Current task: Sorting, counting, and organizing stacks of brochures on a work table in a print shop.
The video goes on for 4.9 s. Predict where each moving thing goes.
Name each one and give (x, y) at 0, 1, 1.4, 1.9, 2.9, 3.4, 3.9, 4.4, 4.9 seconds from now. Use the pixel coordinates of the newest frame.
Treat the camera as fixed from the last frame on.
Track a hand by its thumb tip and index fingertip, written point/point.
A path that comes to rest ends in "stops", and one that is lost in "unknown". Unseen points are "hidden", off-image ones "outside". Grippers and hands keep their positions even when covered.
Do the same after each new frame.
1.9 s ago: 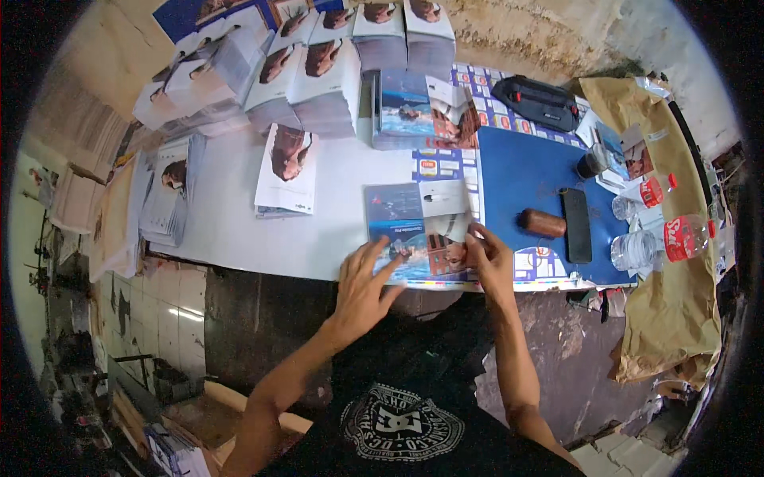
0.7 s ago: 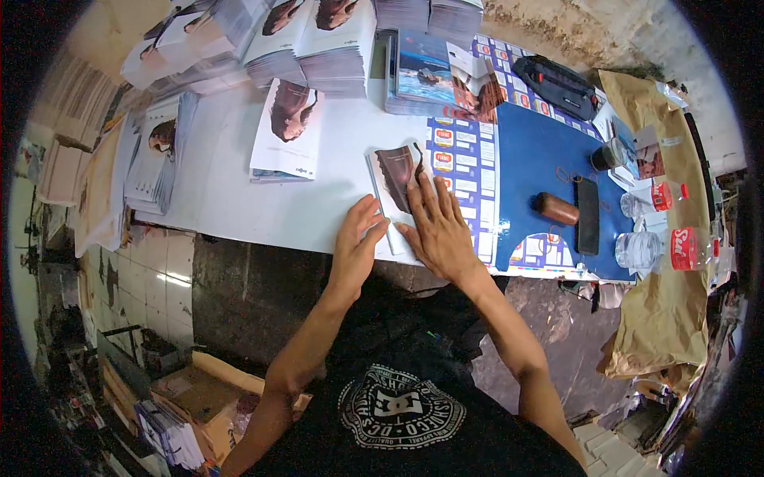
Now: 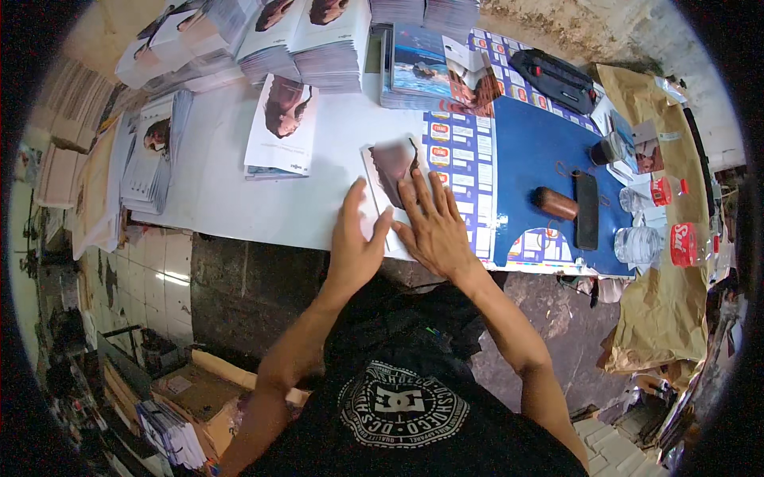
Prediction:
brown wooden block: (556, 204) (514, 198) (433, 207) (417, 184) (445, 154) (549, 185) (561, 204) stops
folding brochure with portrait cover: (400, 194) (399, 186) (399, 183) (398, 189) (396, 216) (286, 132) (281, 122) stops
folding brochure with portrait cover: (446, 67) (446, 67) (446, 67) (446, 67) (446, 67) (446, 67) (444, 66) (435, 193) (410, 189)
right hand: (397, 219)/(406, 177) (500, 196)/(518, 179) (418, 210)/(435, 186) (408, 187)/(417, 164) (432, 154)/(448, 139) (533, 179)/(553, 170) (559, 174)/(568, 169) (466, 206)/(473, 186) (420, 208)/(426, 174)

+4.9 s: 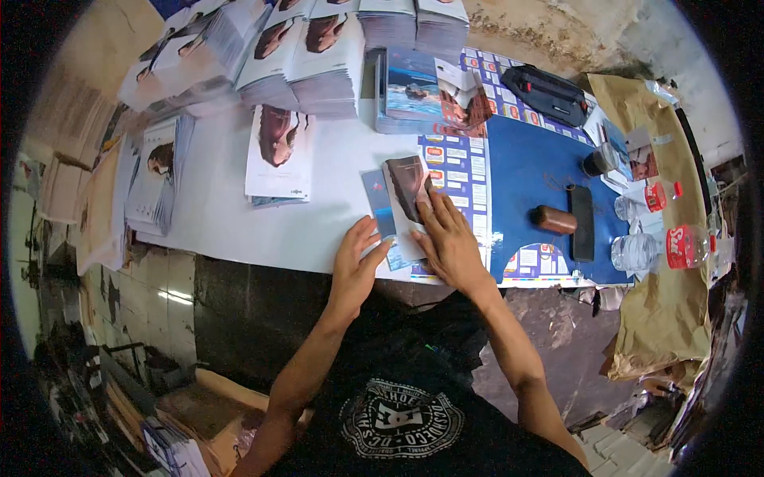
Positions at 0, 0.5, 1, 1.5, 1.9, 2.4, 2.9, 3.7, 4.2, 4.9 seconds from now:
brown wooden block: (554, 219) (554, 219) (554, 219) (554, 219) (554, 219) (554, 219) (548, 210) (433, 237) (408, 148) (484, 224)
left hand: (384, 239)/(369, 214) (381, 240)/(370, 213) (382, 245)/(372, 214) (385, 246)/(372, 214) (405, 231)/(395, 197) (407, 250)/(396, 200) unknown

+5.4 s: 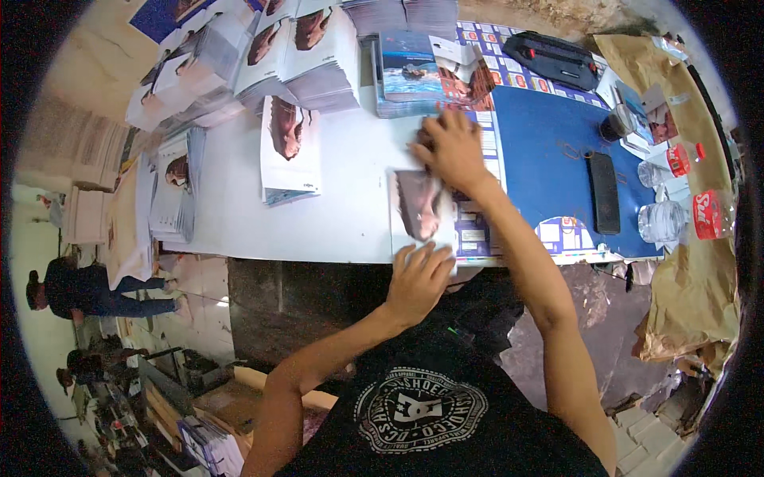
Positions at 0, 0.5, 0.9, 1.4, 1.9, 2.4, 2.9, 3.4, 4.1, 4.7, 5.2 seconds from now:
brown wooden block: (432, 135) (546, 153) (548, 156) (553, 187) (553, 187) (553, 187) (553, 187) (553, 187) (553, 187) (538, 177) (412, 134)
folding brochure with portrait cover: (421, 218) (304, 158) (296, 150) (288, 145) stops
folding brochure with portrait cover: (433, 67) (433, 67) (433, 67) (429, 71) (432, 194) (418, 192) (414, 192) (412, 194) (412, 193) (419, 192) (422, 194)
left hand: (446, 277)/(447, 253) (312, 203)/(315, 199) (322, 183)/(310, 164) (417, 107)/(416, 91) (390, 227)/(368, 206) (388, 210)/(374, 194) (390, 210)/(376, 192) (386, 212)/(375, 192) (403, 206)/(393, 172) (409, 229)/(409, 180) (414, 230)/(410, 181)
right hand: (418, 143)/(429, 124) (526, 148)/(540, 140) (523, 151)/(542, 139) (513, 177)/(528, 159) (467, 214)/(481, 186) (426, 195)/(437, 155) (400, 202)/(412, 163) (398, 206)/(406, 166) (401, 205)/(403, 169) (523, 178)/(542, 161) (412, 147)/(427, 125)

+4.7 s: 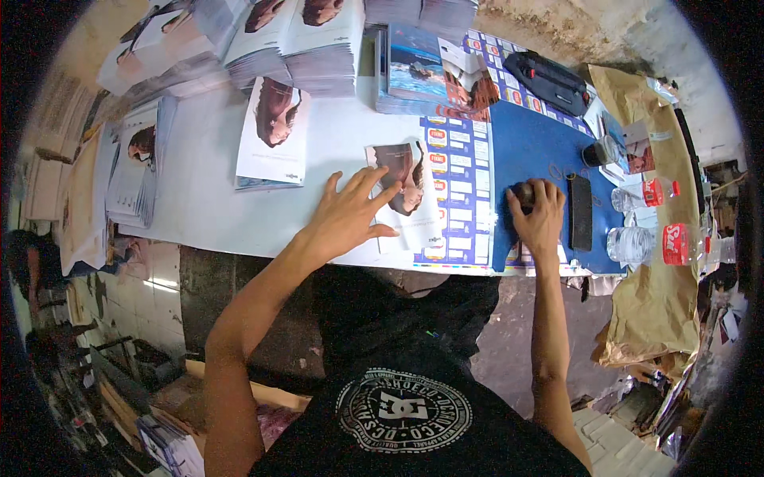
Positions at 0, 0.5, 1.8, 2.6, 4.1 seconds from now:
brown wooden block: (529, 196) (414, 138) (425, 132) (517, 163) (548, 160)
folding brochure with portrait cover: (403, 196) (406, 198) (438, 180) (341, 178) (274, 141)
left hand: (391, 232)/(396, 182) (396, 234)/(397, 184) (456, 268)/(449, 217) (291, 198)/(293, 192) (264, 154)/(248, 146)
right hand: (507, 193)/(527, 178) (402, 149)/(420, 129) (415, 117)/(430, 98) (494, 147)/(504, 142) (281, 175)/(306, 134)

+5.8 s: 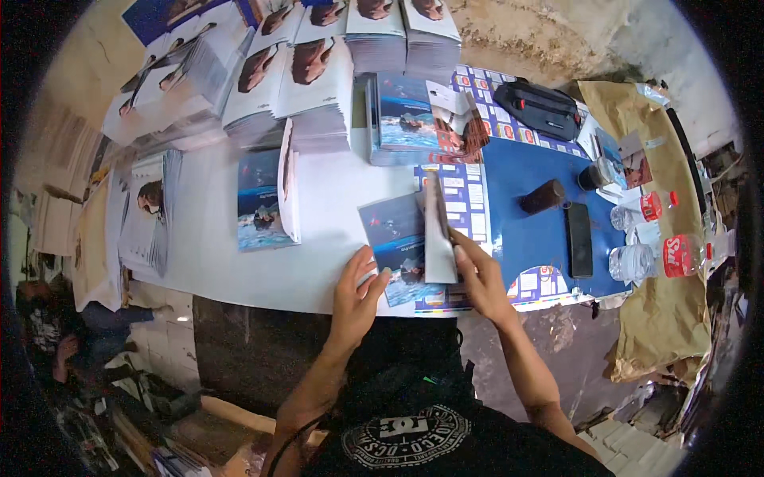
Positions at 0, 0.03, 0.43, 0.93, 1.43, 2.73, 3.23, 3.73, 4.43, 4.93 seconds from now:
brown wooden block: (542, 197) (542, 197) (542, 197) (542, 197) (542, 197) (542, 197) (549, 188) (452, 242) (435, 220) (473, 257)
folding brochure with portrait cover: (418, 242) (416, 243) (403, 244) (399, 246) (399, 246) (399, 246) (409, 253) (412, 219) (414, 215) (400, 233)
left hand: (386, 273)/(365, 247) (385, 271)/(366, 246) (384, 265)/(364, 241) (375, 265)/(365, 241) (376, 269)/(365, 241) (403, 295)/(391, 235) (406, 285)/(394, 238) (428, 276)/(415, 220) (427, 274)/(416, 215) (434, 307)/(426, 264)
right hand: (459, 250)/(452, 227) (452, 252)/(447, 227) (418, 261)/(417, 228) (410, 265)/(410, 228) unknown

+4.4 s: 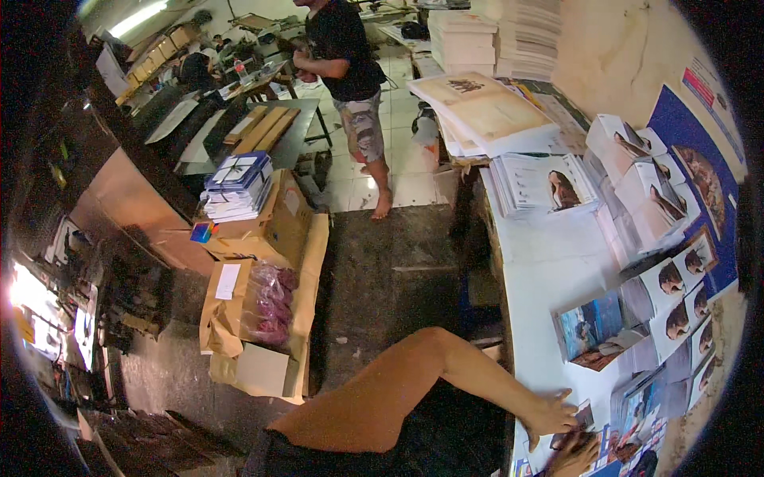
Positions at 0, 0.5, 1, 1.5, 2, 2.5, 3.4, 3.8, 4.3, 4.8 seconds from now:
brown wooden block: (573, 444) outside (574, 473) (596, 466) (600, 461) (594, 470) outside stops
folding brochure with portrait cover: (573, 427) (569, 425) (558, 410) (553, 413) (612, 303) (597, 293) (576, 289) (592, 305) stops
left hand: (523, 448)/(570, 426) (511, 464)/(548, 450) (488, 462)/(528, 442) (521, 412)/(531, 412) (590, 285)/(595, 270) (561, 283)/(567, 280) (560, 292)/(559, 276) (557, 309)/(575, 314) (549, 318)/(594, 271) (551, 316)/(598, 275)
right hand: (573, 431)/(587, 435) (542, 467)/(561, 469) (592, 390)/(604, 394) (593, 448)/(603, 457) (592, 441)/(605, 449) (592, 448)/(604, 455) (551, 351)/(589, 335) (554, 343)/(580, 330) (544, 342)/(588, 342) (550, 337)/(577, 337)

